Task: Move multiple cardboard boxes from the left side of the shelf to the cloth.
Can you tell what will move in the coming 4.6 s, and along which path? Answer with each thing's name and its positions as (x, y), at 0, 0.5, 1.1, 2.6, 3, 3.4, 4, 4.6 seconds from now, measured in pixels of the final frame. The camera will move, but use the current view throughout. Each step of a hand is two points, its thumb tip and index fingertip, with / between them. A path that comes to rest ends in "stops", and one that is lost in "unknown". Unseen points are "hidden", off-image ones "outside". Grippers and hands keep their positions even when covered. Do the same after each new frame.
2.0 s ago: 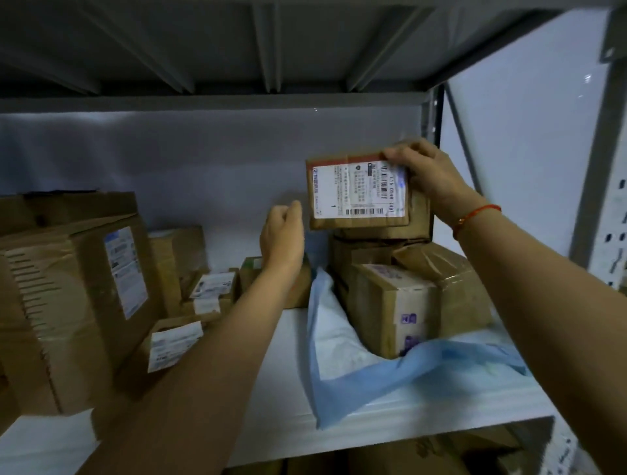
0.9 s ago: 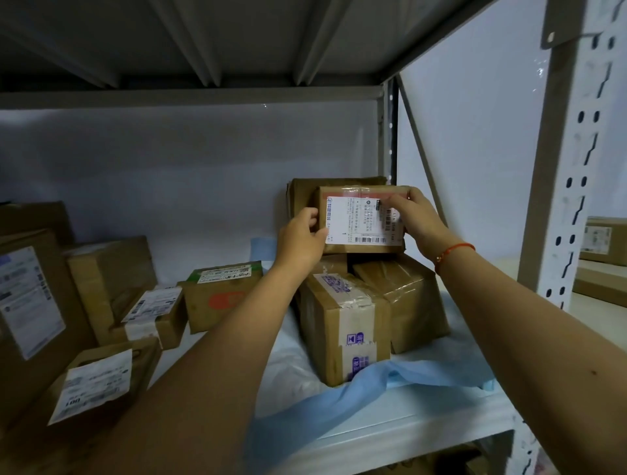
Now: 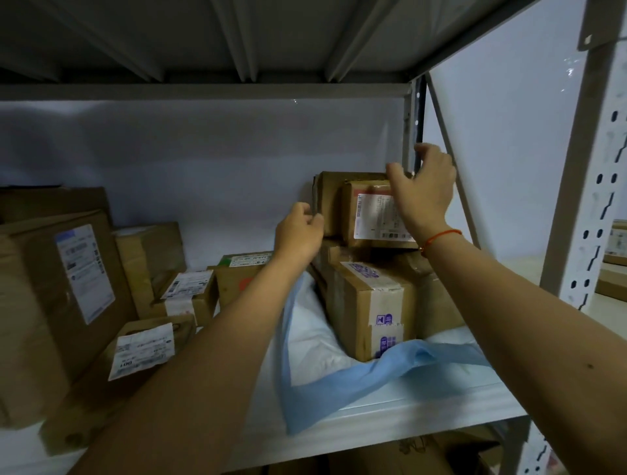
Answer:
flat box with printed VIP text: (127, 367) (127, 367) (113, 383) (383, 223) (399, 254) (399, 263) stops
small oblong box with white label and tape: (187, 296) (187, 296) (187, 296) hidden hidden hidden hidden (171, 301)
left hand: (316, 212)/(307, 203) (204, 248)/(220, 238) (156, 315)/(153, 315) (322, 211)/(323, 210) (336, 231)/(356, 234) (326, 226)/(341, 235) (233, 227)/(249, 228) (140, 266)/(162, 269)
right hand: (391, 159)/(415, 144) (262, 203)/(278, 210) (168, 332)/(184, 338) (471, 189)/(482, 200) (502, 230)/(504, 241) (498, 237)/(506, 241) (280, 174)/(296, 168) (195, 270)/(208, 271)

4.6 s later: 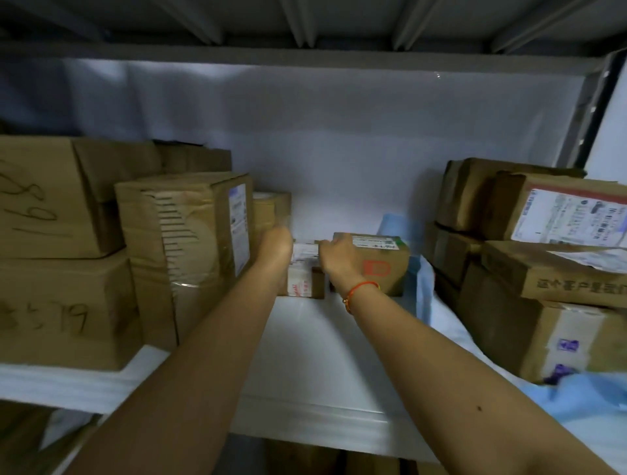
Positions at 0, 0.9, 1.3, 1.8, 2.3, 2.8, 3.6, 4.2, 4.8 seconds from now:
small oblong box with white label and tape: (305, 268) (309, 231) (354, 155) (489, 158) outside (610, 232) (611, 237) stops
small box with red logo and green tape: (375, 264) (375, 264) (375, 264) (375, 264) (375, 264) (375, 264) (375, 264) (365, 262) (357, 259)
left hand: (281, 230)/(297, 236) (293, 236)/(284, 233) (331, 183)/(334, 182) (416, 154)/(425, 162) (562, 134)/(527, 159) (534, 180)/(529, 204) (382, 205)/(382, 210) (333, 235)/(327, 239) (333, 232)/(340, 242)
right hand: (323, 242)/(330, 246) (320, 221)/(324, 233) (361, 174)/(397, 168) (557, 127)/(614, 115) outside outside (454, 184)/(457, 163) (388, 234)/(407, 236) (383, 235)/(388, 240)

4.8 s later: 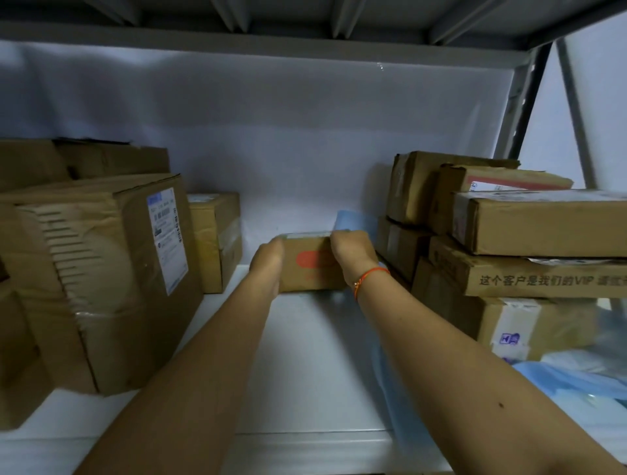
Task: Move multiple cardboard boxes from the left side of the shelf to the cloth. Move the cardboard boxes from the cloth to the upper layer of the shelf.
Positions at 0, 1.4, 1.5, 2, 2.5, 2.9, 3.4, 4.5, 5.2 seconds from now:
small box with red logo and green tape: (311, 261) (577, 133) (570, 133) (590, 126) (591, 133) (591, 146) (596, 147) (586, 151) (586, 151)
large labelled box with torn side: (106, 279) (106, 279) (106, 279) (106, 279) (106, 279) (106, 279) (106, 279) (106, 279) (122, 283)
left hand: (283, 234)/(292, 244) (422, 131)/(439, 142) (441, 123)/(458, 136) (480, 116)/(499, 136) (502, 132)/(498, 128) (501, 147)/(495, 143) (496, 136)/(480, 140) (97, 235)/(95, 218) (143, 203)/(34, 169)
right hand: (335, 234)/(341, 238) outside outside outside outside outside outside (225, 237)/(229, 248) (156, 283)/(165, 291)

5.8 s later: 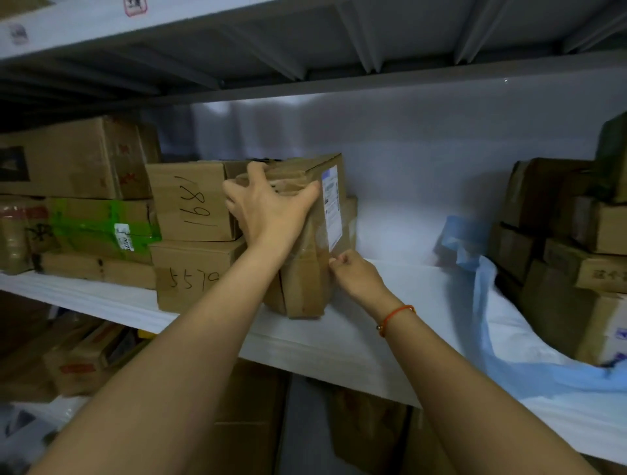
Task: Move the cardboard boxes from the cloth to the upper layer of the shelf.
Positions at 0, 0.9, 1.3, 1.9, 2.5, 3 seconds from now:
large labelled box with torn side: (299, 235) (307, 182) (331, 69) outside outside outside
left hand: (317, 180)/(268, 167) (83, 203)/(114, 229) outside/(35, 124) outside outside outside
right hand: (332, 256)/(336, 267) (336, 241)/(354, 230) (392, 108)/(465, 75) unknown

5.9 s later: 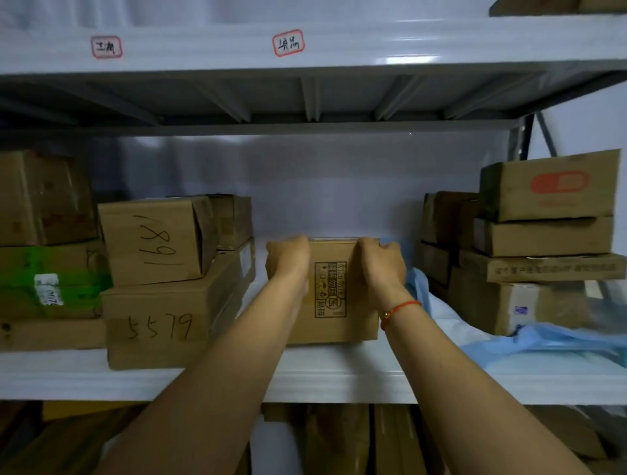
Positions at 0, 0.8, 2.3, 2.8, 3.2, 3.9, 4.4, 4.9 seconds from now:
square box with black printed stamp: (331, 290) (447, 192) outside outside outside stops
box with handwritten 1681: (157, 240) (157, 240) (157, 240) (157, 240) (157, 240) (157, 240) (157, 240) (176, 249)
left hand: (302, 234)/(292, 243) (606, 39)/(528, 40) outside outside (466, 15)/outside (385, 174)/(370, 172) (213, 197)/(201, 179) (111, 197)/(95, 214)
right hand: (368, 238)/(372, 247) outside outside outside (539, 15)/(537, 11) (425, 149)/(426, 140) (289, 219)/(288, 226) (175, 231)/(202, 224)

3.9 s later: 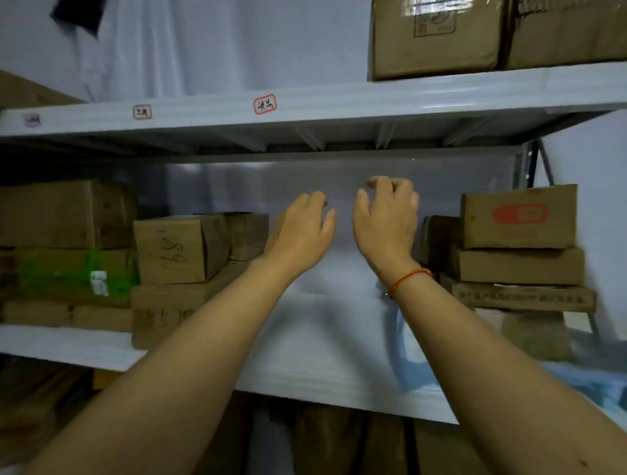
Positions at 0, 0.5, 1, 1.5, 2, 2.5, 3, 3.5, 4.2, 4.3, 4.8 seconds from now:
box with handwritten 1681: (180, 249) (180, 249) (182, 252) (192, 231) (244, 206) (259, 54) outside outside (308, 36) (308, 36) (303, 42)
left hand: (332, 208)/(325, 205) (207, 220)/(200, 206) (142, 217)/(132, 229) (161, 198)/(153, 208) (212, 191)/(190, 192) (203, 27)/(150, 5) outside outside (297, 59)/(288, 27) (296, 61)/(288, 32) (251, 136)/(245, 135)
right hand: (364, 188)/(372, 179) (268, 240)/(270, 245) (185, 245)/(209, 240) (198, 224)/(227, 209) (268, 203)/(299, 196) (309, 58)/(340, 76) outside outside (344, 67)/(345, 68) (342, 74)/(343, 73) (277, 150)/(278, 145)

